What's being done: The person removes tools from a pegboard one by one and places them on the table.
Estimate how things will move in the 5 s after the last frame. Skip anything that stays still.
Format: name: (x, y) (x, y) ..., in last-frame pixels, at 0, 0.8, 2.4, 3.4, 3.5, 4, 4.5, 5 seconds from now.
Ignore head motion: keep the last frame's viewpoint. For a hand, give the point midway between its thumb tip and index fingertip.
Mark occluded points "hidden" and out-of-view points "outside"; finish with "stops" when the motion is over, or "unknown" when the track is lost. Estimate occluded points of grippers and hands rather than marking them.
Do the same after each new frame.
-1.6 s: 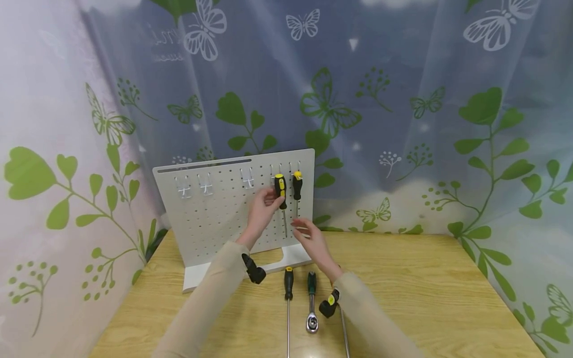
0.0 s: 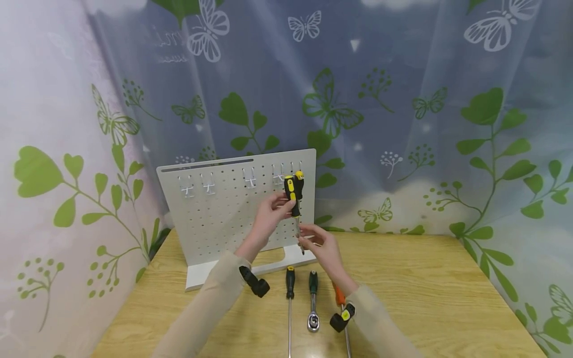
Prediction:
thick screwdriver with yellow-striped black handle: (295, 213) (318, 236) (368, 295) (374, 303) stops
left hand: (292, 197) (313, 214) (361, 270) unknown
right hand: (299, 230) (319, 252) (366, 299) (371, 309) stops

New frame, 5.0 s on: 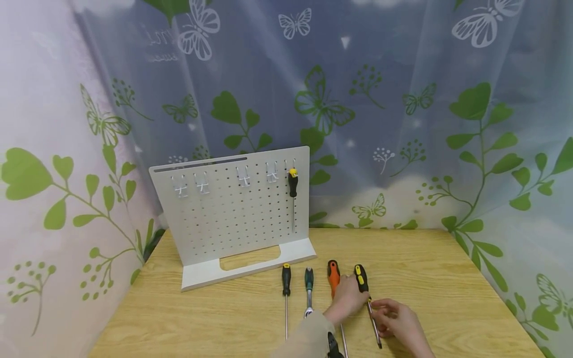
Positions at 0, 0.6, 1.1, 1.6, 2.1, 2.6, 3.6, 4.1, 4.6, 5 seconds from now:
slim black screwdriver with yellow cap: (294, 196) (294, 196) (294, 196) (294, 196) (294, 196) (294, 196) (302, 205) (303, 206) (310, 210) (321, 222)
left hand: (360, 283) (355, 257) (329, 232) (300, 206) (288, 194) (291, 189) (299, 192) (299, 192) (307, 195) (317, 206)
right hand: (367, 303) (373, 286) (363, 266) (341, 253) (324, 239) (313, 225) (302, 224) (303, 226) (310, 231) (323, 241)

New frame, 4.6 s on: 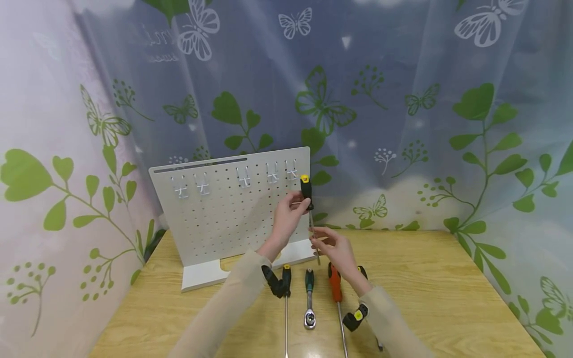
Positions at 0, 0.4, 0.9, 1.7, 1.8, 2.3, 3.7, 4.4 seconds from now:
slim black screwdriver with yellow cap: (311, 211) (322, 223) (340, 243) (376, 270) (380, 272) (391, 282) (398, 303) hidden
left hand: (307, 196) (317, 207) (335, 224) (366, 247) (370, 249) (380, 258) (392, 288) unknown
right hand: (310, 232) (323, 242) (341, 261) (374, 285) (378, 287) (389, 294) (397, 312) unknown

